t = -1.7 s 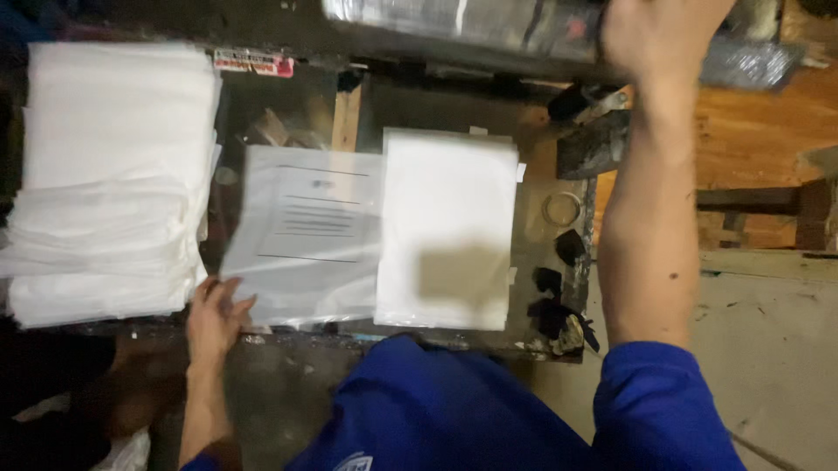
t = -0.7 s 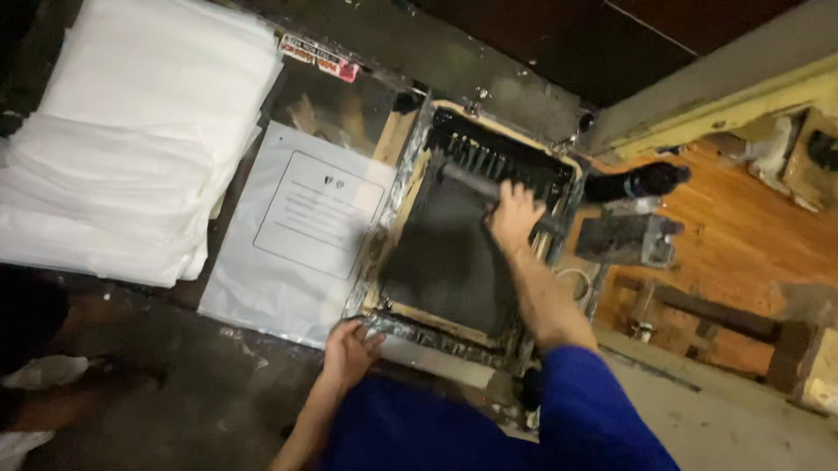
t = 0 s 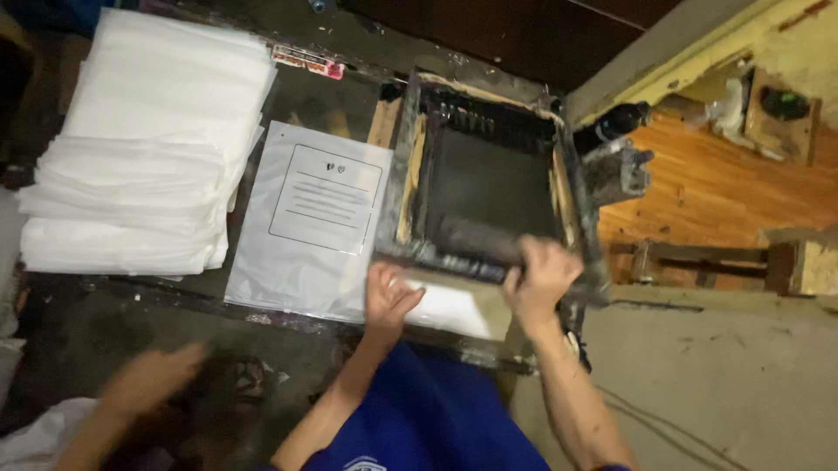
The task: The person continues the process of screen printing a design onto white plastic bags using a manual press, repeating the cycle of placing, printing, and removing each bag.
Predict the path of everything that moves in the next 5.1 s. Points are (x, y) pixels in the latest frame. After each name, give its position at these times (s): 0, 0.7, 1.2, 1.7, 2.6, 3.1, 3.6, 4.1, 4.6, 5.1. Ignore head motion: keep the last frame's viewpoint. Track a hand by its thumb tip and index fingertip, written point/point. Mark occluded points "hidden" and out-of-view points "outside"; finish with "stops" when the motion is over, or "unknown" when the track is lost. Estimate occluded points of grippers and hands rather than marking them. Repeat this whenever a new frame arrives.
hinged screen printing frame: (487, 183) (614, 19) (499, 188) (477, 190) (499, 166) (531, 133) (566, 98) (604, 59) (601, 54) (590, 57)
black squeegee: (504, 249) (511, 232) (516, 220) (474, 248) (539, 186) (581, 135) (629, 76) (684, 9) (688, 4) (676, 10)
white plastic bag: (452, 307) (422, 198) (293, 252) (293, 252) hidden hidden hidden hidden hidden hidden
white plastic bag: hidden (465, 267) (465, 267) (465, 267) (465, 267) (439, 252) (315, 216) stops
left hand: (420, 293)/(393, 270) (328, 269)/(334, 257) (386, 299)/(370, 264) (383, 281)/(384, 287) (421, 274)/(407, 252) (369, 285)/(365, 280) (402, 202)/(388, 193) (437, 179)/(419, 185) (419, 168)/(411, 174) (431, 178)/(402, 180)
right hand: (515, 271)/(523, 243) outside (528, 236)/(536, 205) (481, 246)/(475, 225) (551, 226)/(568, 192) unknown

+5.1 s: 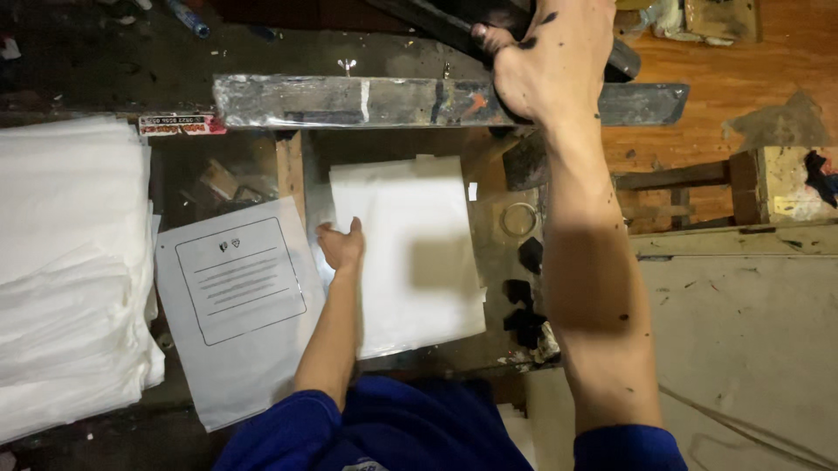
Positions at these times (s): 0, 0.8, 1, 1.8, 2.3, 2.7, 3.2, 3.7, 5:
hinged screen printing frame: (448, 102) (457, 139) (457, 145) (419, 202) (407, 221) (402, 223) (393, 223) (401, 216) (459, 79)
black squeegee: (524, 29) (488, 55) (488, 57) (449, 221) (438, 271) (415, 152) (433, 302) (405, 135) (539, 6)
white plastic bag: (406, 255) (410, 264) (399, 269) (414, 258) (418, 349) hidden hidden hidden (292, 269)
left hand: (356, 219)/(329, 227) (353, 272)/(351, 259) (340, 274)/(334, 264) (353, 254)/(340, 254) (361, 346)/(327, 322) (363, 351)/(339, 328) (347, 350)/(315, 339) (352, 341)/(333, 335) (236, 349)/(225, 333)
right hand: (490, 24)/outside (486, 83)/(497, 31) (488, 88)/(494, 40) unknown

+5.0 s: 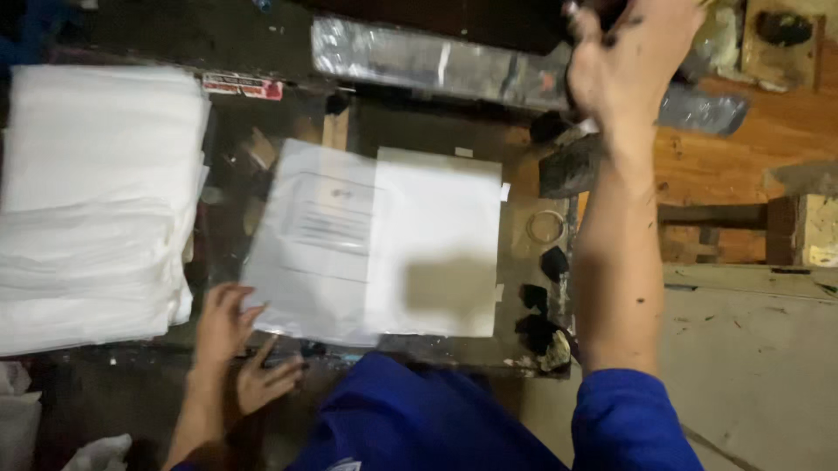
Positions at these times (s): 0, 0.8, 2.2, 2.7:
hinged screen printing frame: (524, 76) (429, 204) (514, 73) (443, 215)
black squeegee: (615, 16) (434, 278) (606, 13) (500, 201)
white plastic bag: (321, 242) (63, 464) hidden hidden
white plastic bag: (439, 242) hidden (425, 244) (265, 251)
left hand: (259, 308)/(251, 290) (337, 317)/(343, 320) (365, 298)/(359, 296) (316, 335)/(292, 306)
right hand: (577, 0)/(607, 2) (435, 276)/(431, 263) (575, 12)/outside (501, 226)/(515, 197)

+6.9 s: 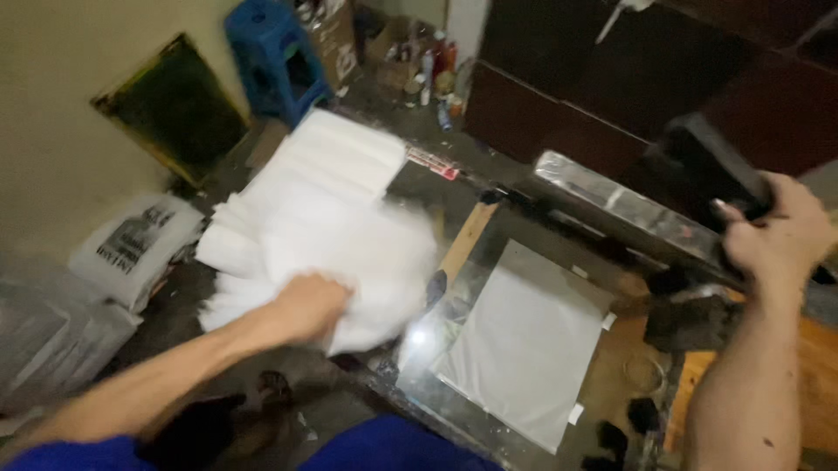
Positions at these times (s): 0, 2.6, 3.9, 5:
hinged screen printing frame: (635, 209) (663, 210) (685, 202) (678, 196)
black squeegee: (727, 177) (741, 192) (747, 168) (747, 166)
bunch of white plastic bags: (351, 268) (517, 322) (526, 336) (524, 335)
left hand: (335, 328)/(337, 307) (489, 365)/(468, 389) (509, 271)/(489, 271) (507, 262)/(496, 253)
right hand: (733, 196)/(764, 169) (719, 185)/(762, 173) (735, 179)/(765, 144) (735, 175)/(766, 137)

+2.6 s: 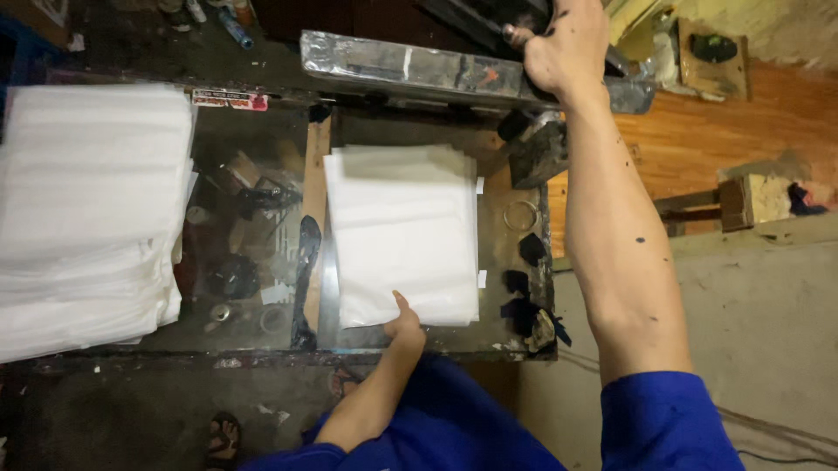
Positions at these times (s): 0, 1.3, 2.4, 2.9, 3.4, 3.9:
hinged screen printing frame: (471, 75) (483, 60) (474, 56) (477, 55) (477, 67) (476, 76)
black squeegee: (530, 26) outside outside outside (538, 21) (546, 41)
bunch of white plastic bags: (403, 235) (418, 243) (415, 243) (421, 241) (421, 226) (422, 236)
left hand: (396, 289)/(389, 316) (374, 190)/(357, 199) (368, 182)/(353, 178) (376, 179)/(358, 158) (380, 300)/(354, 289) (375, 272)/(365, 283)
right hand: (509, 25)/outside (517, 15)/outside (516, 10)/outside (518, 2)/outside unknown

